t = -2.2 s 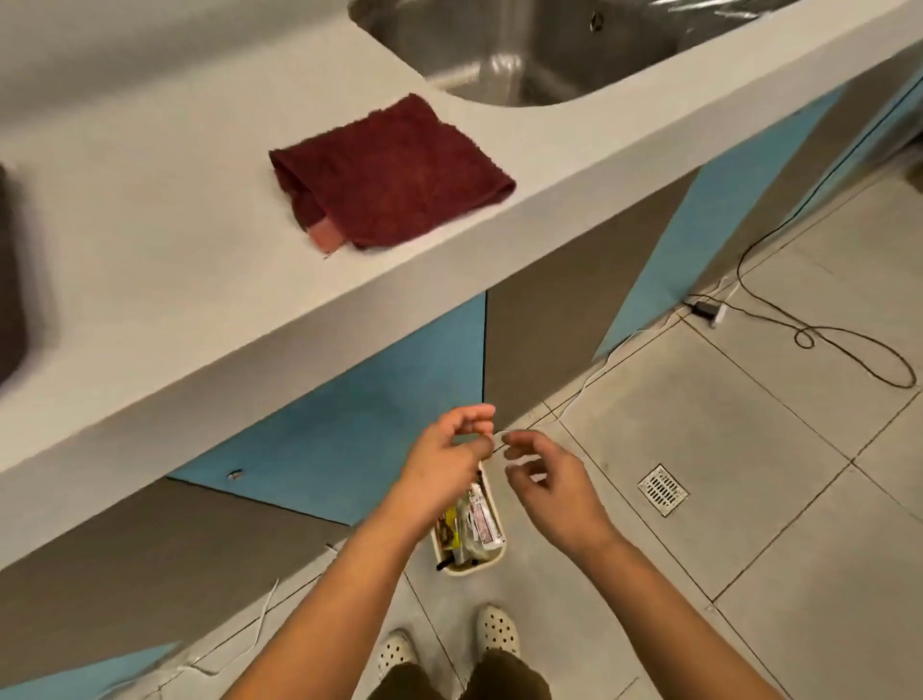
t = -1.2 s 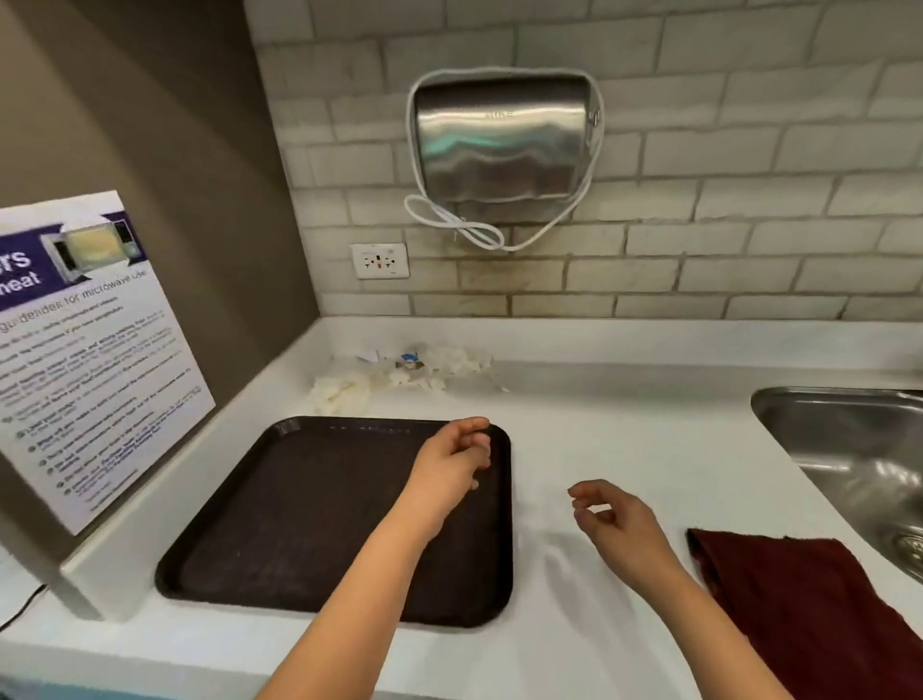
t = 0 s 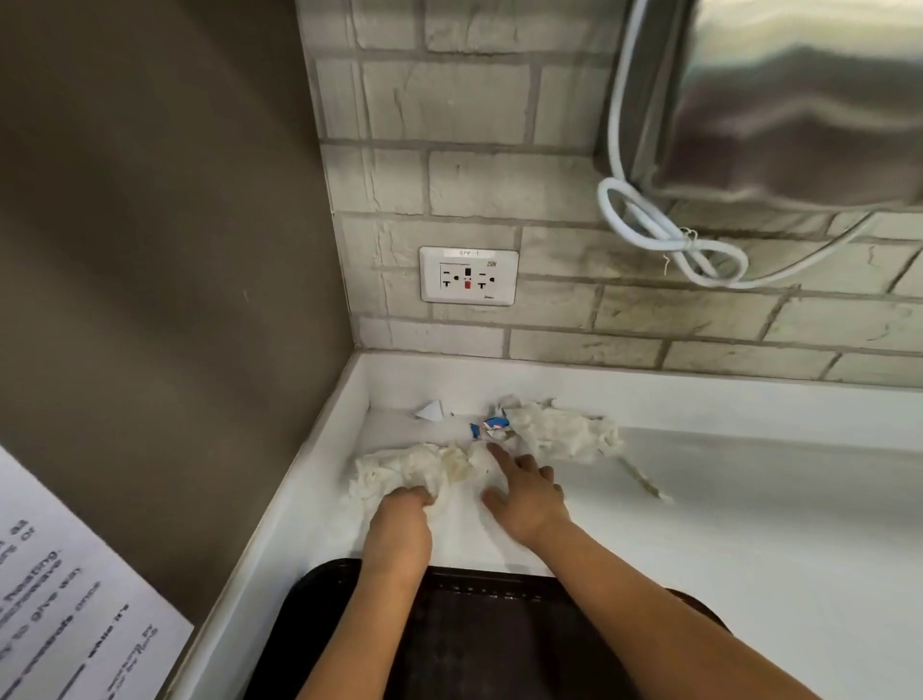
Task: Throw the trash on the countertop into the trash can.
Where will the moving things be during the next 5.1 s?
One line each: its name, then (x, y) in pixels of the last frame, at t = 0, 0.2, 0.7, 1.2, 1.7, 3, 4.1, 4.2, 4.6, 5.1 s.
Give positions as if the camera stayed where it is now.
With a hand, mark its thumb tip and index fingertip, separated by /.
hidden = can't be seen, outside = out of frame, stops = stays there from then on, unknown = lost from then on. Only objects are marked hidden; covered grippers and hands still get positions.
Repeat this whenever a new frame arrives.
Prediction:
long white tissue: (425, 468) (431, 465) (461, 470) (482, 458) (654, 498) outside outside outside outside outside
small crumpled tissue: (464, 460) (463, 468) (516, 493) (687, 509) (833, 617) outside outside outside outside outside
left hand: (415, 506)/(427, 482) (402, 483)/(413, 469) (429, 495)/(457, 477) (449, 493)/(469, 481) (651, 523)/(663, 502) outside outside outside outside outside
right hand: (483, 487)/(484, 440) (458, 483)/(461, 465) (534, 484)/(513, 478) (705, 520)/(683, 502) (846, 661)/(822, 575) outside outside outside outside outside

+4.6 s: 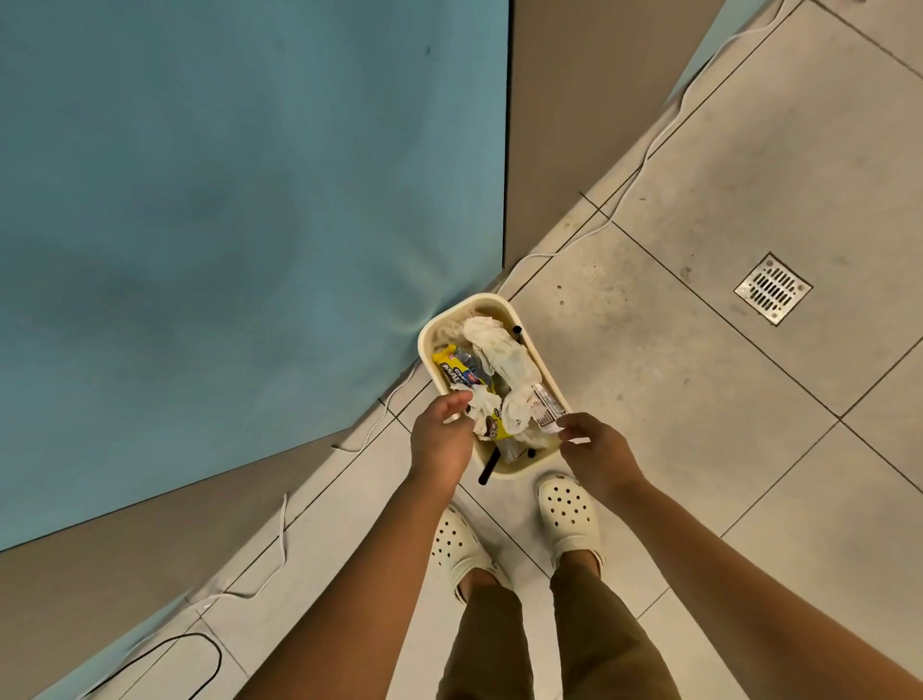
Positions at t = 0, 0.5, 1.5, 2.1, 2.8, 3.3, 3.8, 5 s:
left hand: (470, 422)/(476, 394) (551, 451)/(602, 312) unknown
right hand: (575, 442)/(556, 422) (648, 455)/(582, 369) unknown

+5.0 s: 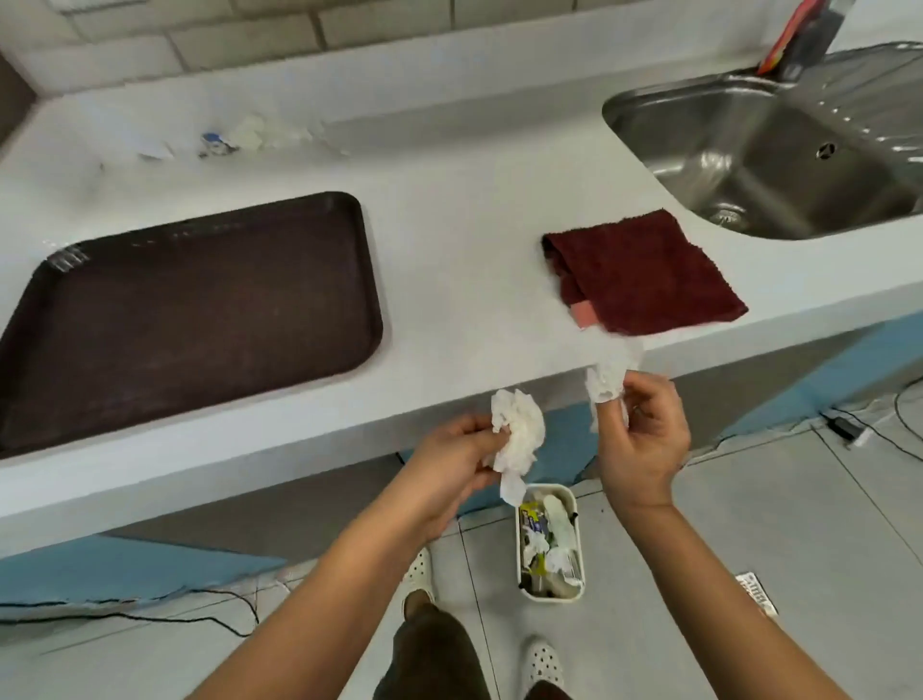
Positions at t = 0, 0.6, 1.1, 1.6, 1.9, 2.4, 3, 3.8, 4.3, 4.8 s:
crumpled white tissue wad: (516, 433) (540, 573) (543, 574) (547, 579) (543, 568) stops
thin white tissue piece: (610, 378) (590, 563) (586, 575) (572, 565) stops
left hand: (509, 449)/(521, 440) (535, 570)/(538, 573) (539, 580)/(543, 580) (543, 571)/(539, 570) (529, 575)/(526, 567) (575, 525)/(584, 518) (590, 395)/(611, 376) (181, 201)/(180, 178) (134, 159)/(132, 142) (212, 141)/(197, 134)
right hand: (604, 399)/(610, 388) (591, 589)/(590, 576) (585, 604)/(574, 596) (561, 597)/(565, 573) (571, 607)/(575, 583) (613, 547)/(611, 525) (633, 391)/(622, 366) (351, 213)/(334, 195) (330, 182)/(308, 162) (308, 149)/(328, 128)

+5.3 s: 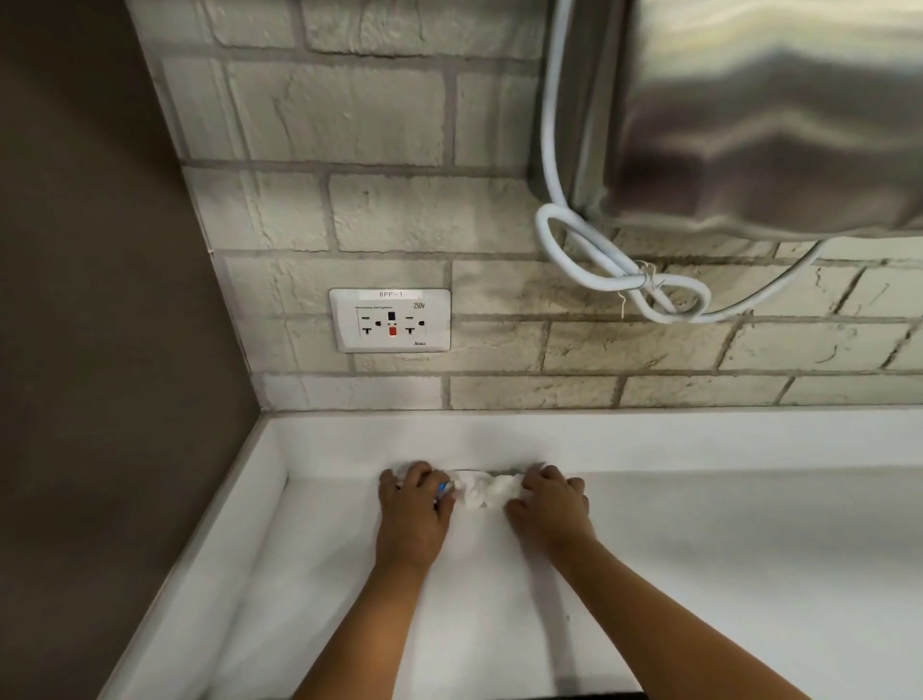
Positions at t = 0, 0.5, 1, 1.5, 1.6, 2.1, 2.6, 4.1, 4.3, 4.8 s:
blue wrapper with paper scrap: (441, 489) (434, 487) (433, 494) (438, 522) (437, 545) (531, 645) outside outside outside outside
crumpled tissue with twisted strip: (489, 489) (548, 500) (589, 537) (565, 589) (574, 584) (839, 667) outside outside outside outside
left hand: (449, 496)/(447, 500) (436, 494)/(435, 469) (430, 492)/(434, 480) (424, 534)/(443, 505) (416, 554)/(440, 520) outside/(548, 626) unknown
right hand: (512, 497)/(515, 479) (573, 510)/(551, 482) (582, 539)/(577, 535) (570, 599)/(562, 582) (582, 591)/(572, 589) (850, 696)/outside unknown

